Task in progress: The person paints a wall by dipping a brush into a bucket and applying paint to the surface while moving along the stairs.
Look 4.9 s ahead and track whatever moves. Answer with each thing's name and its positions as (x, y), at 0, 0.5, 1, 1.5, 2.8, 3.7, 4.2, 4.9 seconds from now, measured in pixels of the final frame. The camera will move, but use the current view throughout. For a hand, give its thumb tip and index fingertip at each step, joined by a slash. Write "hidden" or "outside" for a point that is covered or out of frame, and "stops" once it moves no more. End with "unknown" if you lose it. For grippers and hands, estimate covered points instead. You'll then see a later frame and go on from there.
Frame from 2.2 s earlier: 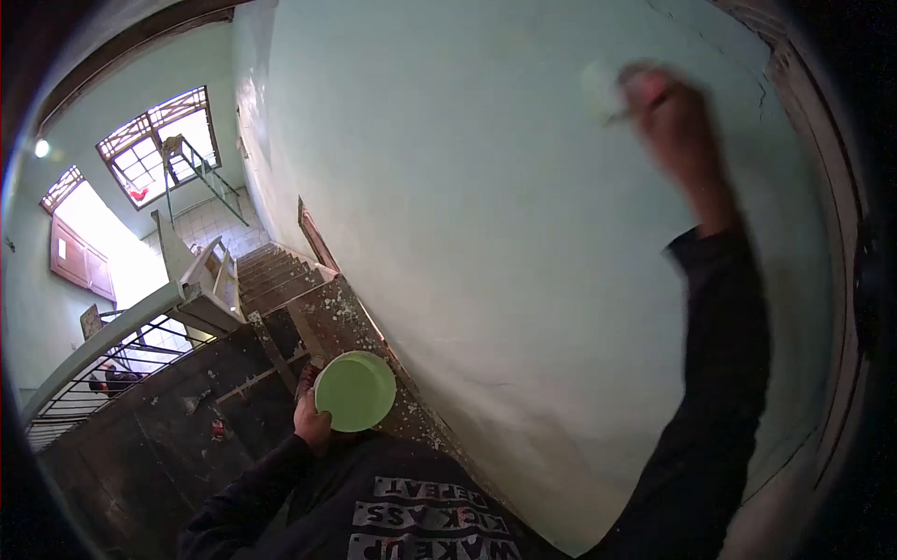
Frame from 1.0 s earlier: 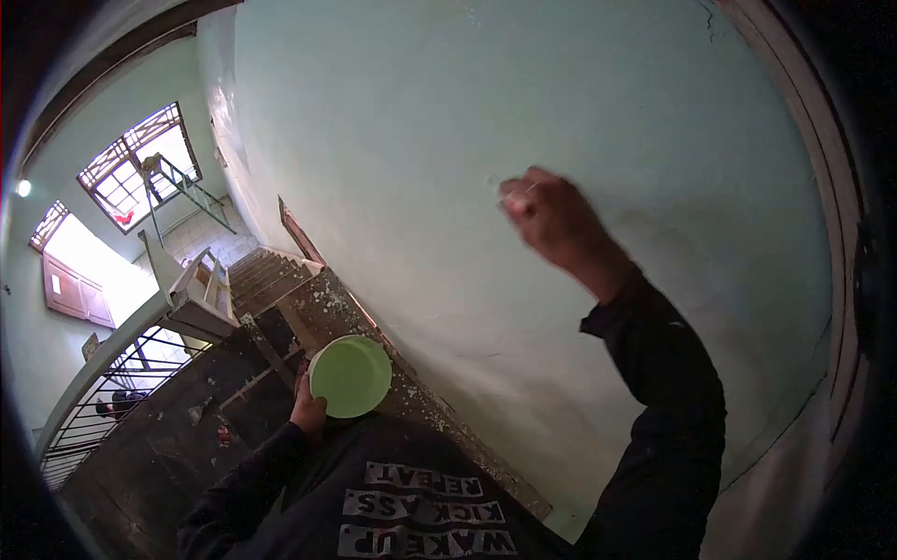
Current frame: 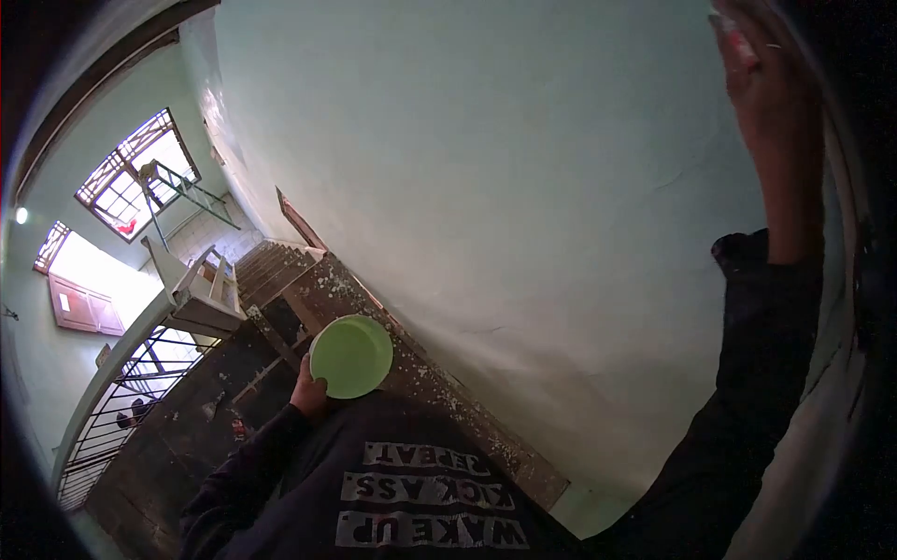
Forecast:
small plastic paint bucket: (350, 357) (351, 356) (358, 354) (366, 353) (379, 360) (378, 356) (397, 360) (461, 363)
wide paintbrush with red handle: (729, 25) (692, 103) (582, 243) (645, 218) (681, 297) (682, 344) (673, 357) (494, 372)
left hand: (323, 383)/(315, 352) (321, 385)/(316, 353) (326, 376)/(319, 348) (334, 376)/(331, 343) (346, 378)/(352, 349) (341, 371)/(351, 347) (358, 373)/(373, 349) (424, 371)/(441, 348)
right hand: (738, 33)/(742, 46) (718, 127)/(714, 101) (592, 262)/(588, 246) (641, 273)/(636, 243) (668, 345)/(679, 317) (682, 383)/(689, 360) (663, 392)/(673, 374) (473, 389)/(471, 385)

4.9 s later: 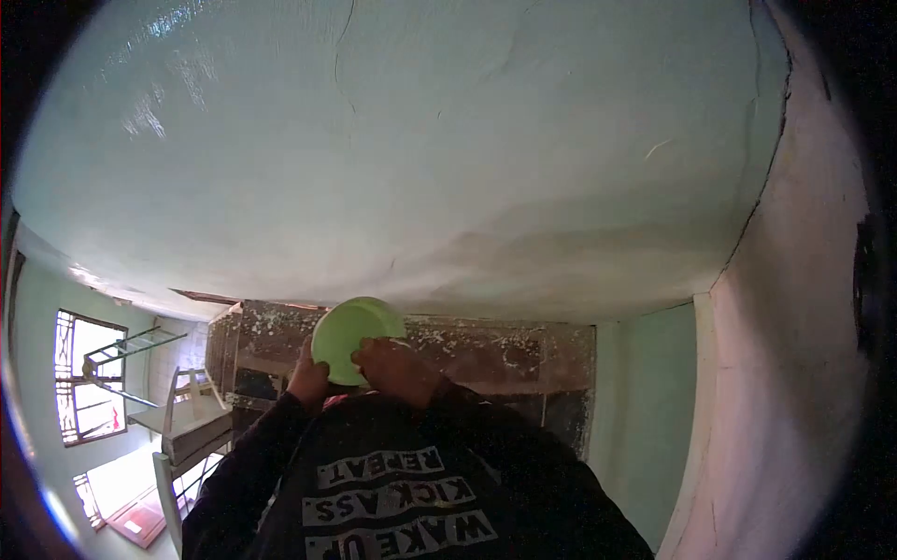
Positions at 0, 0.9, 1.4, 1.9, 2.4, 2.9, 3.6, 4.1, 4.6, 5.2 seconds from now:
small plastic paint bucket: (353, 337) (361, 346) (345, 350) (345, 359) (345, 359) (343, 358) (340, 360) stops
wide paintbrush with red handle: (373, 333) (515, 212) (687, 196) (677, 171) (695, 187) (585, 253) (636, 226) (756, 149) (558, 252) (539, 247)
left hand: (326, 371)/(326, 339) (330, 375)/(329, 344) (323, 383)/(320, 358) (317, 395)/(321, 375) (316, 398)/(319, 392) (313, 394)/(316, 376) (310, 400)/(316, 392) (313, 397)/(318, 391) (311, 397)/(314, 375) (312, 396)/(317, 389)
right hand: (363, 365)/(362, 360) (562, 258)/(556, 239) (694, 244)/(696, 229) (697, 218)/(696, 201) (715, 227)/(720, 213) (594, 286)/(594, 273) (639, 272)/(644, 257) (756, 209)/(762, 192) (590, 278)/(586, 263) (567, 284)/(558, 262)

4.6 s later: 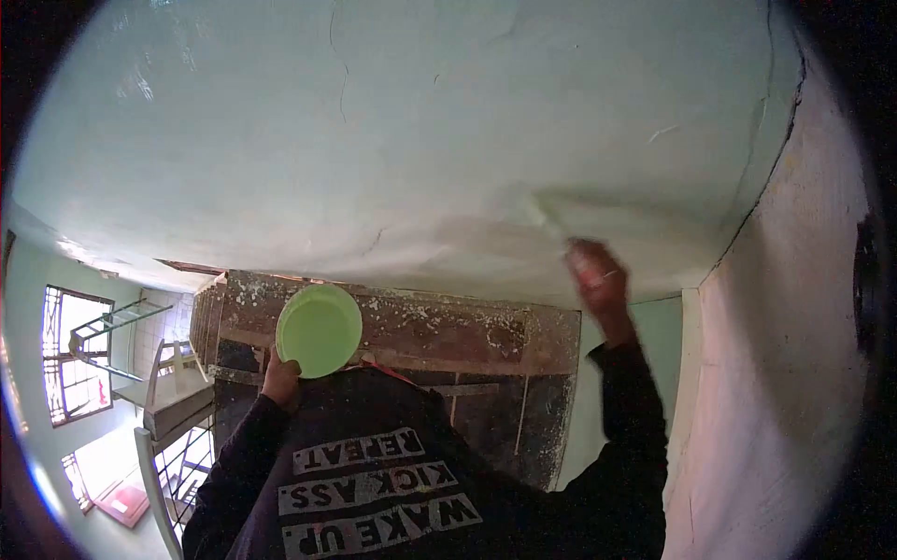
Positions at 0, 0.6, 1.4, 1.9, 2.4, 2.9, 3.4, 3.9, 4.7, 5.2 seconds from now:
small plastic paint bucket: (320, 330) (317, 328) (314, 327) (314, 326) (312, 326) (299, 330) (296, 331) (304, 324) (294, 325) (284, 335)
wide paintbrush with red handle: (554, 230) (534, 222) (508, 219) (736, 52) (678, 2) (431, 196) (467, 45) hidden hidden hidden
left hand: (291, 370)/(295, 347) (292, 368)/(297, 361) (289, 369)/(295, 356) (293, 366)/(290, 341) (301, 367)/(301, 344) (284, 365)/(277, 339) (283, 370)/(278, 344) (292, 363)/(289, 347) (285, 365)/(287, 352) (281, 387)/(279, 380)
right hand: (585, 258)/(582, 243) (561, 263)/(553, 239) (528, 266)/(516, 240) (748, 123)/(753, 93) (739, 91)/(737, 64) (462, 234)/(449, 219) (508, 151)/(465, 96) unknown

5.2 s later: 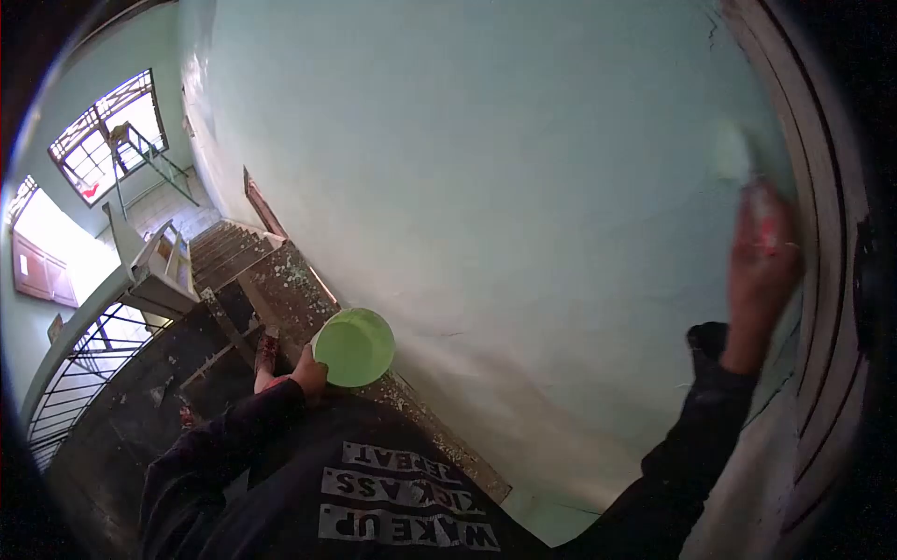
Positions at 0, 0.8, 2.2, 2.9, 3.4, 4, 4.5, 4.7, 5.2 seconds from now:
small plastic paint bucket: (353, 347) (322, 346) (318, 349) (310, 349) (293, 344) (289, 349) (364, 368) (385, 378) (382, 393)
wide paintbrush with red handle: (743, 171) (667, 93) (496, 34) (403, 74) (375, 167) (353, 266) (389, 367) (407, 377) (401, 397)
left hand: (316, 379)/(315, 372) (291, 383)/(291, 376) (292, 378)/(300, 369) (288, 378)/(290, 370) (273, 375)/(262, 353) (272, 367)/(257, 340) (327, 387)/(334, 373) (353, 401)/(358, 382) (359, 406)/(350, 378)
right hand: (747, 204)/(755, 181) (666, 129)/(667, 101) (482, 65)/(481, 50) (390, 97)/(396, 95) outside (376, 270)/(375, 266) (395, 388)/(399, 371) (409, 393)/(420, 375) (409, 401)/(409, 399)

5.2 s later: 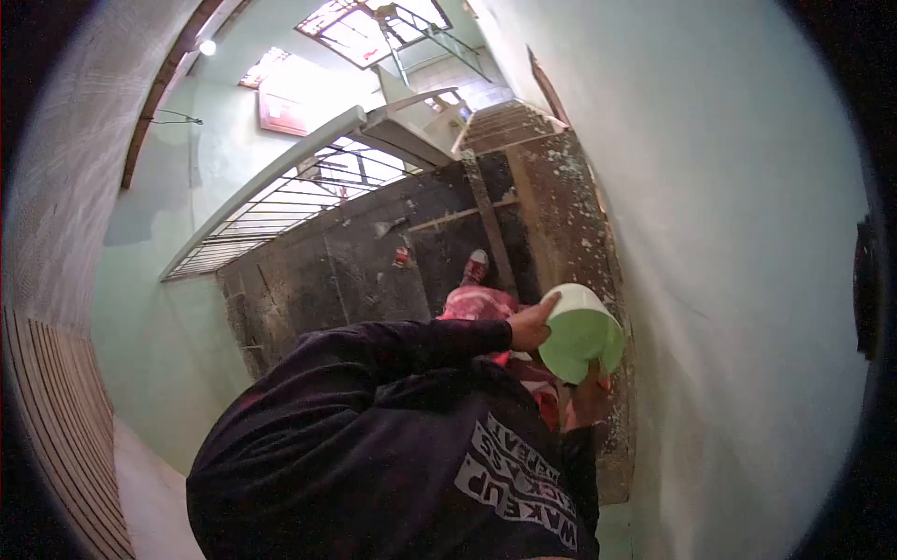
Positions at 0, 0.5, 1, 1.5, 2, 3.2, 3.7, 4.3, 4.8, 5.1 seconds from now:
small plastic paint bucket: (579, 333) (556, 258) (561, 208) (562, 210) (561, 213) (555, 221) (564, 220) (564, 216) stops
wide paintbrush with red handle: (596, 350) (573, 277) (567, 227) stops
left hand: (543, 331)/(555, 295) (397, 123)/(385, 105) (373, 102)/(361, 94) (424, 115)/(416, 99) (423, 113)/(417, 100) (377, 103)/(363, 93) (404, 116)/(399, 108) (488, 163)/(490, 155) (485, 220)/(487, 218) (477, 225)/(480, 224)
right hand: (599, 361)/(604, 359) (573, 281)/(575, 286) (570, 224)/(570, 230) (570, 224)/(572, 229) (569, 225)/(571, 229) (552, 223)/(558, 223) (555, 221)/(557, 222) (581, 222)/(582, 225) (565, 228)/(567, 230) (560, 224)/(562, 228)

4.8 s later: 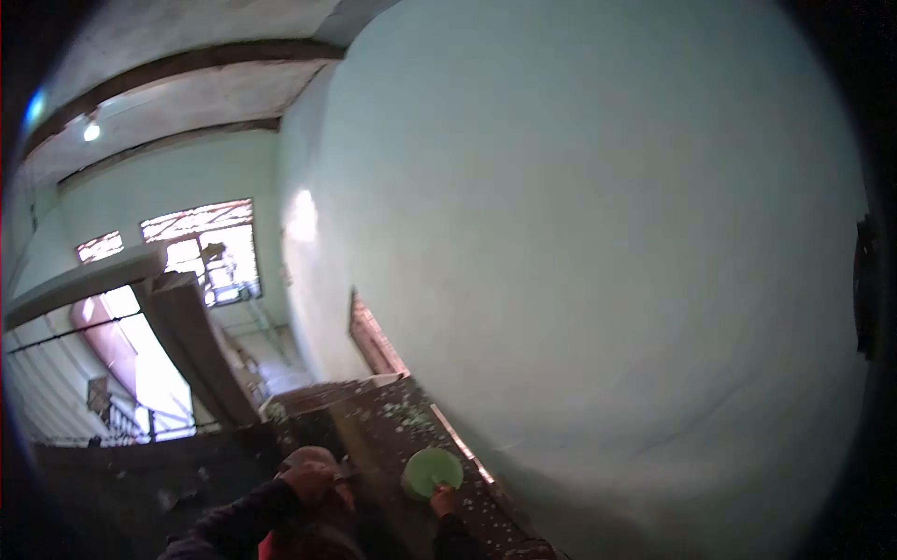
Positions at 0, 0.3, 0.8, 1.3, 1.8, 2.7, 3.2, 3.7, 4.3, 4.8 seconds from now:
wide paintbrush with red handle: (437, 483) (433, 481) (435, 473) (440, 480) (435, 481) (520, 311) (527, 54) (752, 148) (500, 77) (736, 142)
left hand: (333, 487)/(334, 485) (318, 498)/(321, 497) (305, 493)/(308, 491) (221, 283)/(216, 267) (229, 277)/(218, 269) (224, 272)/(216, 263) stops
right hand: (435, 489)/(437, 491) (431, 484)/(434, 489) (445, 472)/(445, 478) (461, 483)/(458, 487) (460, 497)/(452, 493) (550, 350)/(539, 346) (550, 53)/(549, 59) (790, 161)/(783, 161) (512, 79)/(517, 74) (765, 152)/(767, 149)

